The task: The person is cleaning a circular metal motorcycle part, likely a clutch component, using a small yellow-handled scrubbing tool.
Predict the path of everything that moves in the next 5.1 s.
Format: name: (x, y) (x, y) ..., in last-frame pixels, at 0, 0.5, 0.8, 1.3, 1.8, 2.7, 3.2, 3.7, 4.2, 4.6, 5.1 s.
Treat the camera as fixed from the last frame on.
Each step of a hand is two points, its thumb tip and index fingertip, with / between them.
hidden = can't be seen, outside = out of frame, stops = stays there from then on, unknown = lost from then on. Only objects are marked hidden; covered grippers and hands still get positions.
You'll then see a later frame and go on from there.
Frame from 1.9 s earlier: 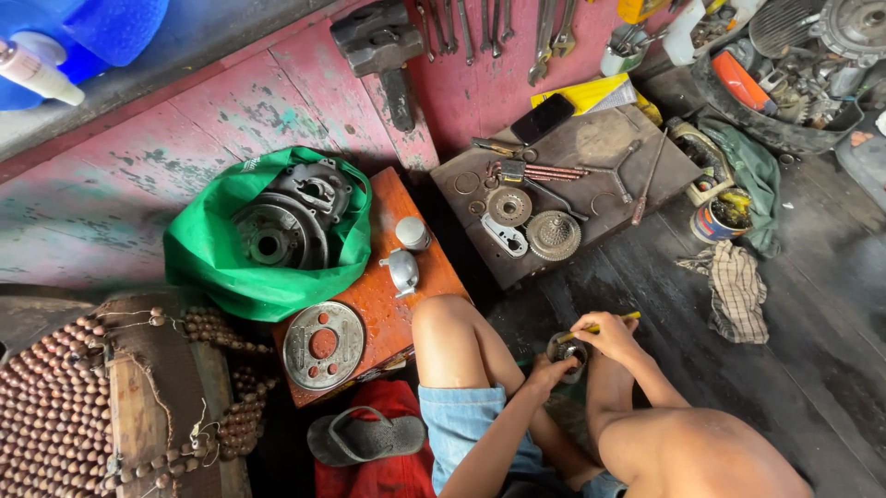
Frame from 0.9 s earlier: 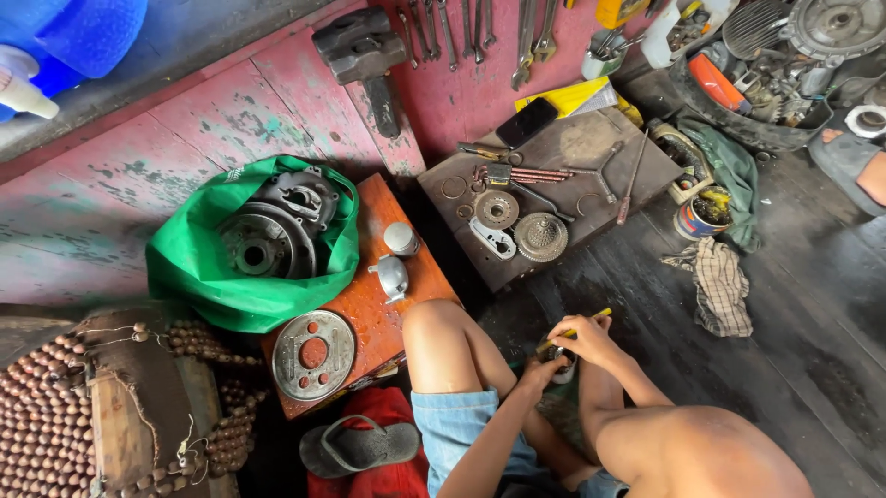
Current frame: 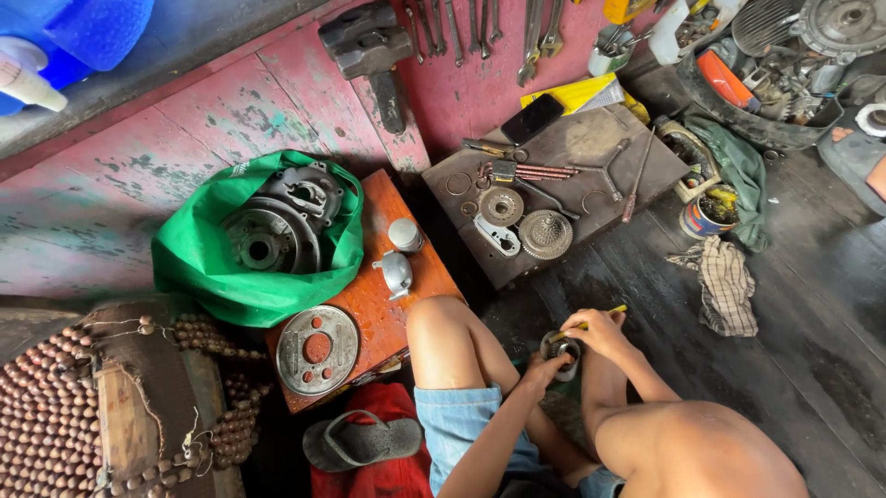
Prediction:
right hand: (567, 332)/(563, 331) (571, 330)/(569, 330) (552, 338)/(550, 339) (555, 338)/(553, 339) (556, 339)/(554, 339) (562, 342)/(560, 342) (558, 343)/(555, 344) (553, 343)/(550, 345) (551, 341)/(548, 342) (550, 345)/(548, 345) (569, 334)/(567, 333)

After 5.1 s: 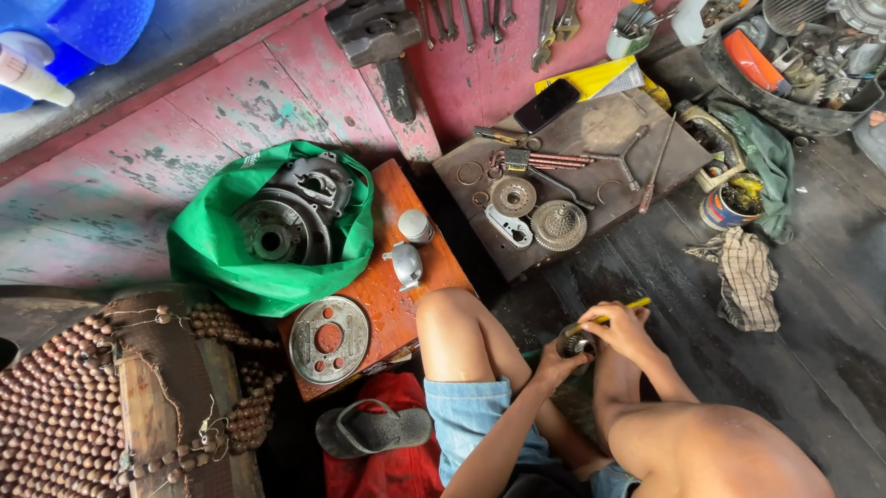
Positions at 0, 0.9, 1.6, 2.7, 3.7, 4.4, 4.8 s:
round metal gear assembly: (577, 346) (574, 346) (548, 333) (533, 403) (580, 392) (568, 383) (572, 369)
yellow-handled wire brush: (608, 317) (607, 319) (566, 296) (583, 297) (621, 324) (604, 310) (628, 287)
left hand: (602, 359)/(588, 343) (583, 362)/(579, 334) (559, 350)/(547, 323) (564, 431)/(513, 358) (609, 417)/(570, 332) (590, 405)/(558, 325) (589, 403)/(559, 326)
right hand: (581, 326)/(579, 326) (586, 328)/(583, 324) (548, 319)/(544, 317) (558, 342)/(551, 344) (598, 391)/(582, 393) (581, 371)/(570, 372) (591, 332)/(587, 331)

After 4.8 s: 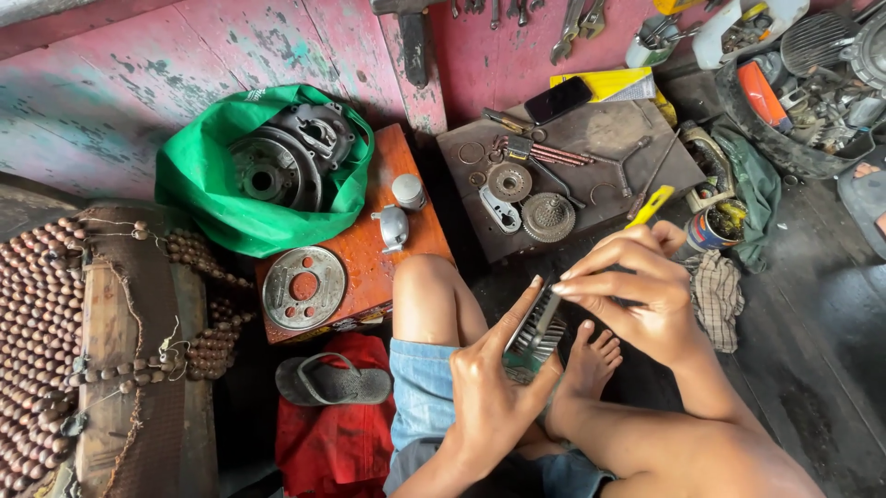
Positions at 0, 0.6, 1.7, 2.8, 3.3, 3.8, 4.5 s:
yellow-handled wire brush: (604, 259) (600, 265) (577, 276) (590, 279) (587, 289) (572, 296) (575, 290)
left hand: (547, 361)/(533, 283) (548, 367)/(538, 291) (548, 358)/(529, 288) (553, 352)/(533, 297) (560, 344)/(538, 288) (558, 354)/(541, 301) (564, 344)/(542, 296)
right hand: (561, 298)/(558, 295) (562, 313)/(554, 309) (538, 324)/(534, 324) (559, 306)/(555, 304) (570, 294)/(561, 276) (558, 307)/(550, 285) (559, 303)/(550, 282)

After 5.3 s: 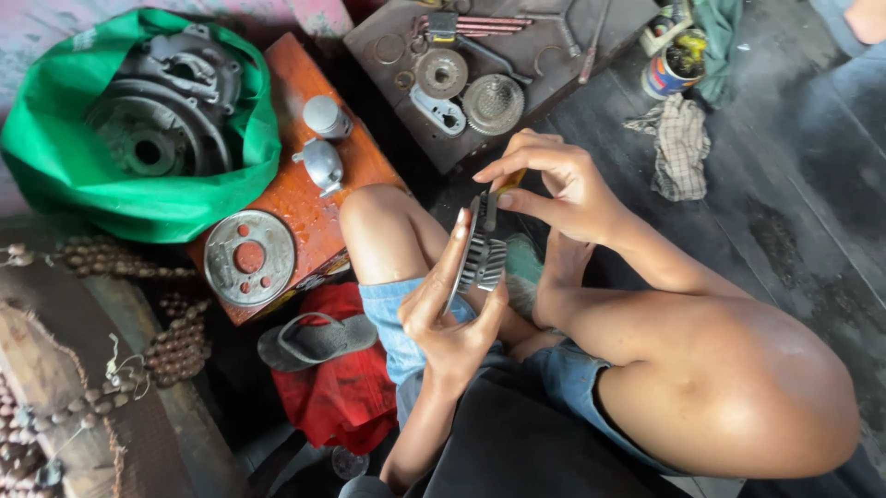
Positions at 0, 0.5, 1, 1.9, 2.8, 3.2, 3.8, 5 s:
round metal gear assembly: (476, 256) (470, 254) (470, 272) (470, 271) (461, 275) (482, 277) (482, 268) (478, 270)
yellow-handled wire brush: (511, 183) (519, 170) (537, 202) (547, 208) (557, 205) (546, 214) (560, 211) (562, 215)
left hand: (500, 266)/(463, 223) (499, 278)/(456, 223) (508, 295)/(466, 241) (504, 289)/(474, 254) (496, 295)/(464, 266) (515, 296)/(486, 262) (514, 291)/(481, 273) (511, 296)/(481, 255)
right hand: (490, 202)/(480, 181) (500, 191)/(489, 171) (518, 242)/(514, 223) (521, 249)/(529, 209) (529, 237)/(542, 201) (525, 247)/(528, 205) (537, 245)/(542, 204) (535, 250)/(538, 214)

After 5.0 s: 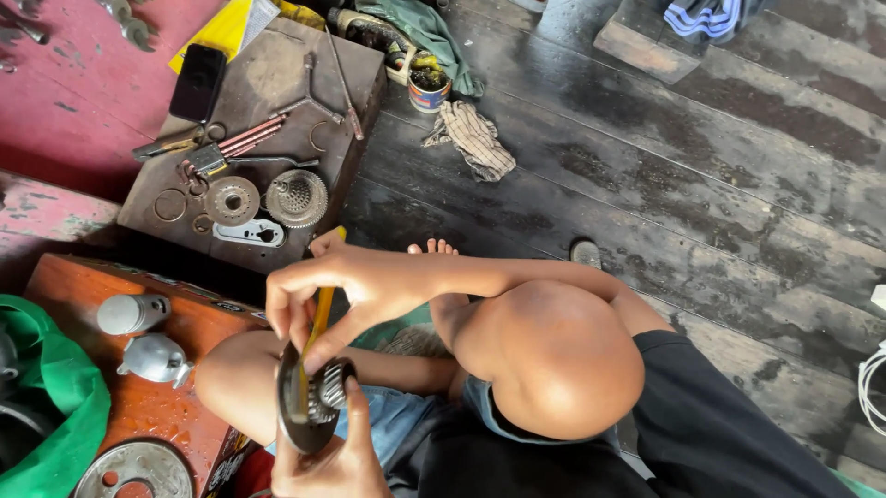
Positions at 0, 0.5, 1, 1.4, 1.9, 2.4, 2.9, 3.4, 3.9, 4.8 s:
round metal gear assembly: (310, 393) (317, 394) (305, 402) (294, 407) (297, 403) (286, 412) (295, 406) (298, 402) (308, 392) (299, 391)
yellow-handled wire brush: (318, 321) (332, 308) (314, 315) (317, 308) (314, 312) (318, 308) (317, 318) (323, 307) (330, 281) (335, 268)
left hand: (356, 393)/(306, 377) (361, 392)/(308, 379) (355, 401)/(274, 377) (338, 407)/(264, 383) (344, 407)/(272, 379) (331, 396)/(254, 388) (338, 389)/(265, 382) (340, 388)/(267, 383) (345, 392)/(279, 376) (331, 378)/(290, 375)
right hand: (314, 365)/(293, 336) (322, 352)/(309, 320) (309, 355)/(294, 322) (319, 339)/(295, 308) (322, 335)/(297, 302) (311, 340)/(290, 311) (312, 349)/(288, 318) (317, 337)/(296, 308) (326, 306)/(310, 276) (304, 305)/(298, 273)

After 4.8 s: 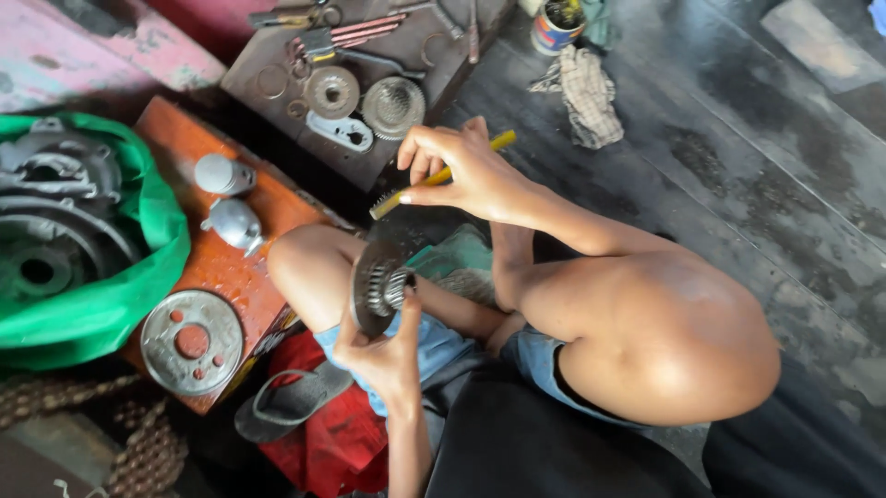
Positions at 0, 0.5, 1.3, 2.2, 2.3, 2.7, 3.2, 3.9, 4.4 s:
round metal gear assembly: (379, 286) (380, 282) (386, 276) (549, 281) (607, 304) (675, 334) (587, 312) (594, 314) (698, 337)
yellow-handled wire brush: (442, 176) (440, 190) (420, 216) (718, 196) (784, 202) (882, 236) (743, 221) (721, 248) (752, 257)
left hand: (411, 283)/(374, 269) (410, 287)/(372, 265) (417, 279)/(377, 256) (589, 315)/(504, 238) (631, 317)/(556, 225) (701, 372)/(694, 312) (597, 325)/(608, 251) (627, 310)/(605, 245) (720, 309)/(701, 221)
right hand: (402, 205)/(404, 171) (413, 225)/(416, 206) (397, 254)/(399, 242) (746, 255)/(703, 229) (816, 279)/(789, 253) (748, 341)/(766, 340) (660, 279)/(648, 307) (626, 302)/(640, 340) (701, 330)/(687, 333)

